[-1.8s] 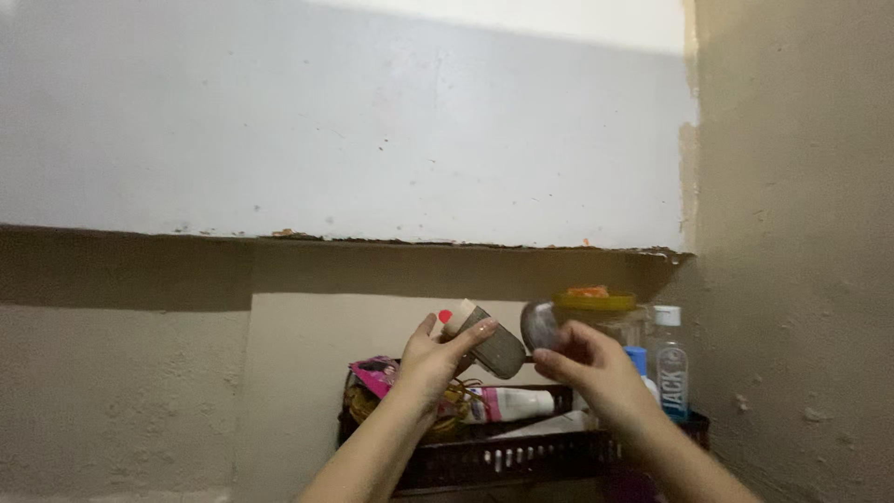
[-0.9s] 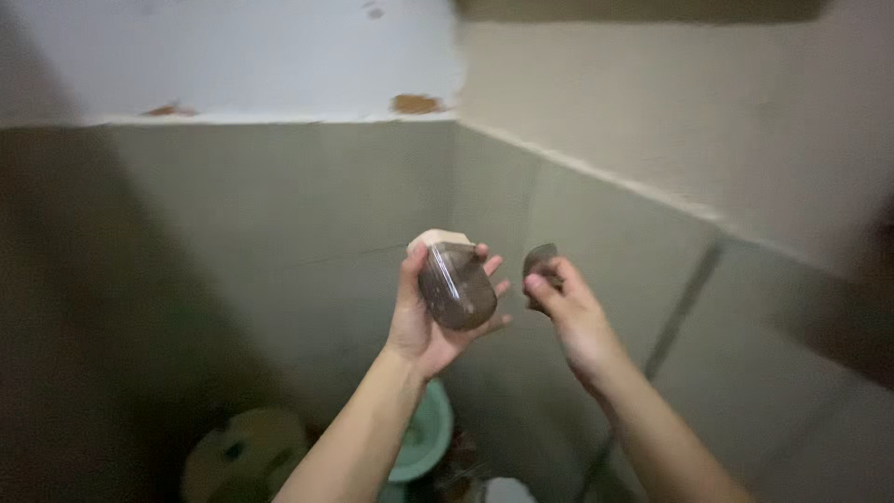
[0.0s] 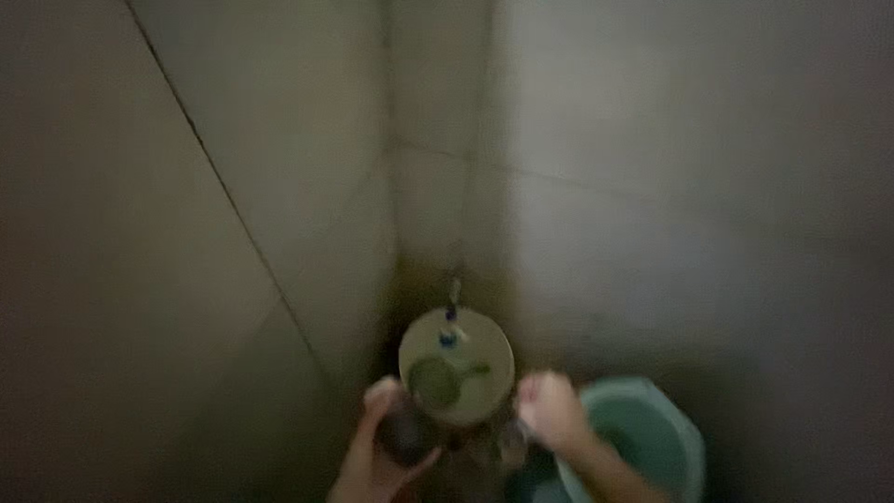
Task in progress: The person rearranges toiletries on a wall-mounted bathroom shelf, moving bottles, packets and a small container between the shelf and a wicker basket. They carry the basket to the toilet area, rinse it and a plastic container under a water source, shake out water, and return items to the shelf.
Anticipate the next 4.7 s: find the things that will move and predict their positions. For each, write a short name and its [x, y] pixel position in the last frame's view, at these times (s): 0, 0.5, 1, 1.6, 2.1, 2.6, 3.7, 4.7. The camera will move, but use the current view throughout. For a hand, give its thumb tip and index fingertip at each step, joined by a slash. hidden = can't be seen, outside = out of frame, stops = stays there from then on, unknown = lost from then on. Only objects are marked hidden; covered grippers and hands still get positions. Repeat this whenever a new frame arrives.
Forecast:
small smoky bottle with cream collar and red tip: [404, 428] [417, 375] [419, 378] [424, 373] [429, 381] hidden outside hidden
translucent green water dipper: [436, 380] [436, 380] [446, 395] [449, 396] [451, 392] hidden outside outside
left hand: [384, 390]/[397, 397] [404, 358]/[416, 355] [410, 363]/[420, 358] [407, 363]/[421, 356] [424, 359]/[428, 360] [485, 432]/[451, 371] outside outside
right hand: [518, 411]/[521, 414] [457, 375]/[455, 368] [457, 384]/[461, 385] [456, 386]/[463, 390] [481, 402]/[489, 407] unknown

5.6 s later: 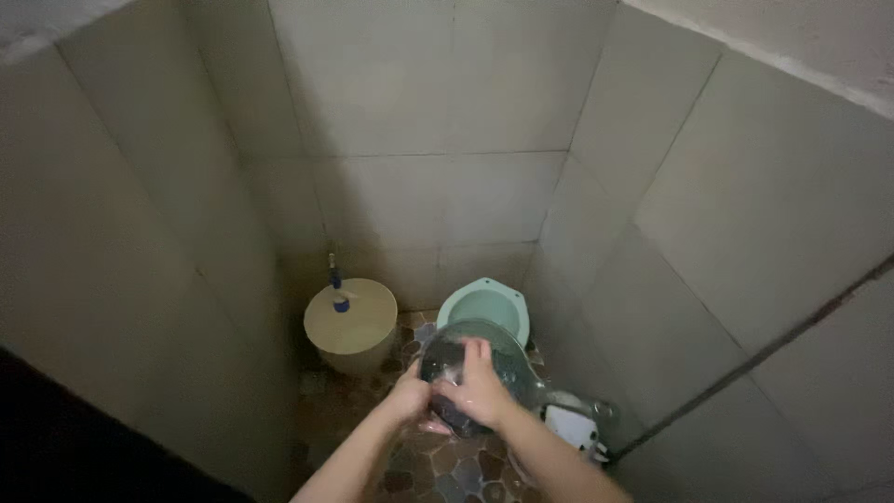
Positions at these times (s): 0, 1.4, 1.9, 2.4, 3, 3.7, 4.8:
small smoky bottle with cream collar and red tip: [450, 402] hidden [463, 467] [455, 490] outside hidden outside
translucent green water dipper: [476, 374] [452, 430] [438, 475] outside [529, 497] [504, 354] outside
left hand: [444, 392]/[436, 348] [468, 452]/[489, 401] [479, 484]/[470, 420] outside/[476, 473] [415, 472]/[465, 474] outside outside
right hand: [442, 390]/[464, 335] [517, 428]/[530, 461] [507, 459]/[523, 497] outside outside outside/[527, 473] outside

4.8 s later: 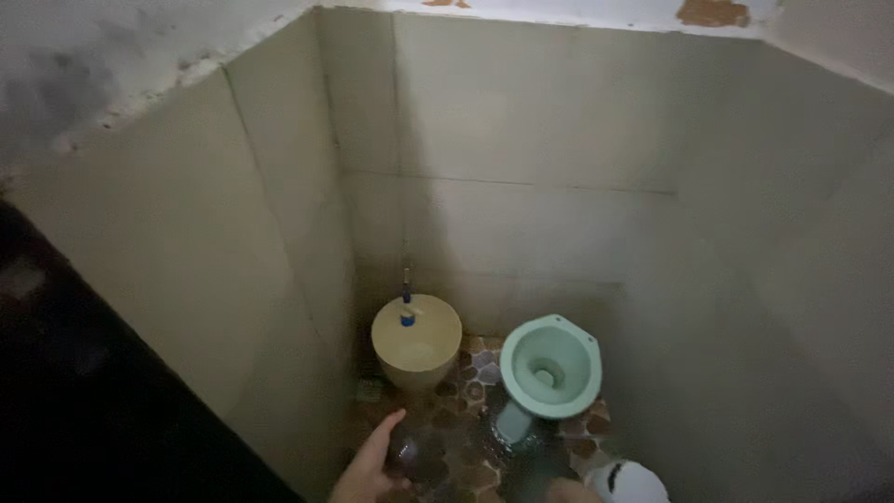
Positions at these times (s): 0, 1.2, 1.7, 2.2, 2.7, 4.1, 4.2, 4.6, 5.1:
small smoky bottle with cream collar and red tip: [412, 451] [594, 438] [665, 479] outside outside outside outside [705, 500] [736, 473]
smoky translucent bottle cap: hidden [530, 362] [563, 418] [595, 390] hidden hidden hidden [624, 366] [653, 340]
translucent green water dipper: [536, 472] [432, 360] [432, 360] [432, 360] hidden hidden hidden hidden hidden
left hand: [403, 406]/[420, 428] [533, 347]/[532, 351] [595, 431]/[551, 397] [651, 405]/[609, 393] [661, 381]/[624, 373] [646, 423]/[637, 350] [642, 413]/[638, 345] [655, 386]/[627, 335] [662, 309]/[670, 347]
right hand: [536, 494]/[550, 475] [572, 427]/[571, 404] outside/[701, 437] outside/[789, 466] [707, 500]/[781, 461] outside/[761, 474] outside/[781, 482] outside/[791, 483] [706, 452]/[775, 464]

